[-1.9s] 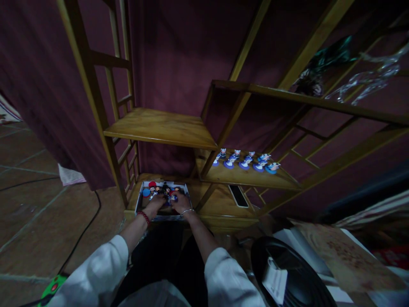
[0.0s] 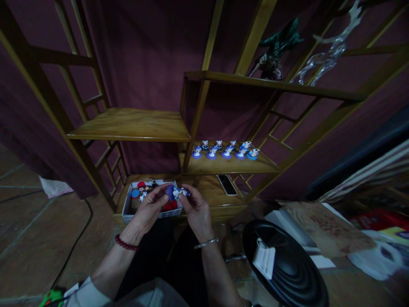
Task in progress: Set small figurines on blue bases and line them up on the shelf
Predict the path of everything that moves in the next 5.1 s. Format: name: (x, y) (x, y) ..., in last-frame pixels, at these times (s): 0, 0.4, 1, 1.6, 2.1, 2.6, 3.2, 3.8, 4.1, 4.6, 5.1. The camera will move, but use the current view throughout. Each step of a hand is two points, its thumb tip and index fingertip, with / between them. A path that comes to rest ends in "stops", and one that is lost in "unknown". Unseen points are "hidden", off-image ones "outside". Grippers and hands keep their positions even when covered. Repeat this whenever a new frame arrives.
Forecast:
purple and white figurine: (180, 193) (180, 193) (179, 193) (179, 194) (179, 195) (176, 196) (173, 197) (171, 194) (170, 194) (171, 194) (174, 193)
left hand: (169, 196)/(171, 184) (170, 196)/(172, 185) (170, 197)/(171, 186) (171, 197)/(170, 191) (173, 197)/(173, 193) (170, 198)/(173, 197) (170, 200)/(170, 202) (168, 197)/(170, 197) (166, 197)/(169, 199) (166, 198)/(170, 194) (168, 198)/(172, 194)
right hand: (181, 195)/(181, 186) (181, 196)/(181, 188) (178, 196)/(179, 190) (178, 198)/(178, 190) (178, 199)/(176, 191) (178, 201)/(170, 195) (184, 204)/(168, 202) (179, 199)/(166, 197) (174, 201)/(164, 195) (171, 198)/(167, 192) (174, 198)/(171, 189)

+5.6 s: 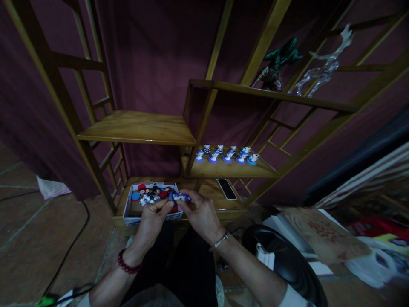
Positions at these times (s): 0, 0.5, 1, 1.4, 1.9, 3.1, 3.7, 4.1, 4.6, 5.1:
purple and white figurine: (181, 197) (183, 194) (183, 193) (187, 194) (190, 193) (204, 186) (208, 186) (211, 180) (211, 164) (207, 162)
round blue base: (173, 196) (176, 198) (179, 201) (184, 201) (190, 202) (203, 194) (204, 193) (207, 186) (209, 170) (205, 166)
left hand: (175, 202)/(178, 200) (173, 196)/(175, 197) (176, 200)/(179, 190) (183, 200)/(183, 190) (186, 199)/(187, 190) (202, 188)/(203, 184) (209, 194)/(207, 185) (211, 188)/(208, 179) (207, 188)/(212, 181) (206, 186)/(210, 174)
right hand: (180, 200)/(177, 192) (182, 197)/(179, 185) (182, 198)/(180, 185) (187, 196)/(184, 185) (194, 197)/(190, 182) (203, 190)/(203, 176) (207, 189)/(205, 179) (210, 184)/(210, 173) (210, 167)/(208, 159) (205, 165)/(203, 157)

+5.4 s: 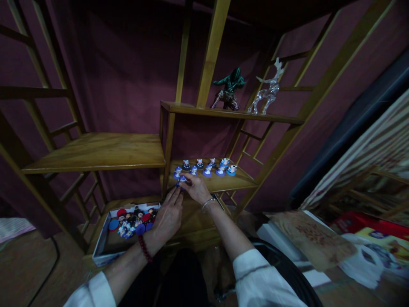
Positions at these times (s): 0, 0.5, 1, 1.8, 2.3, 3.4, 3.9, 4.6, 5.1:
right hand: (181, 183)/(179, 175) (181, 183)/(178, 177) (180, 183)/(178, 177) (178, 171)/(172, 165) (177, 174)/(173, 169) (191, 169)/(187, 161) (192, 174)/(189, 165) (195, 168)/(194, 159) (190, 162)/(185, 157)

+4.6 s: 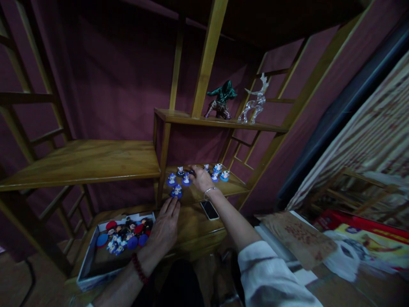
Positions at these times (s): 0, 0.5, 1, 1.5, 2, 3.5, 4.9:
left hand: (171, 221)/(180, 204) (168, 222)/(180, 204) (168, 220)/(180, 203) (169, 220)/(181, 202) (173, 220)/(180, 203) (176, 219)/(181, 202) (134, 252)/(142, 244)
right hand: (189, 175)/(188, 166) (183, 169)/(179, 164) (180, 172)/(177, 169) (180, 172)/(175, 168) (200, 159)/(197, 154) (181, 196)/(179, 188) (142, 236)/(139, 231)

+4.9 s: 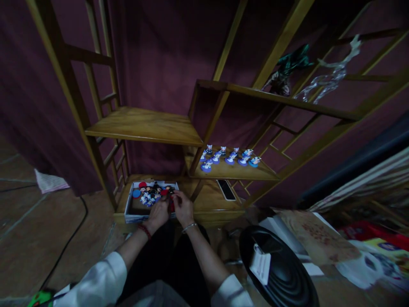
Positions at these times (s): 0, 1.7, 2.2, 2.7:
right hand: (176, 197)/(173, 192) (166, 204)/(164, 200) (168, 202)/(166, 200) (168, 203)/(168, 201)

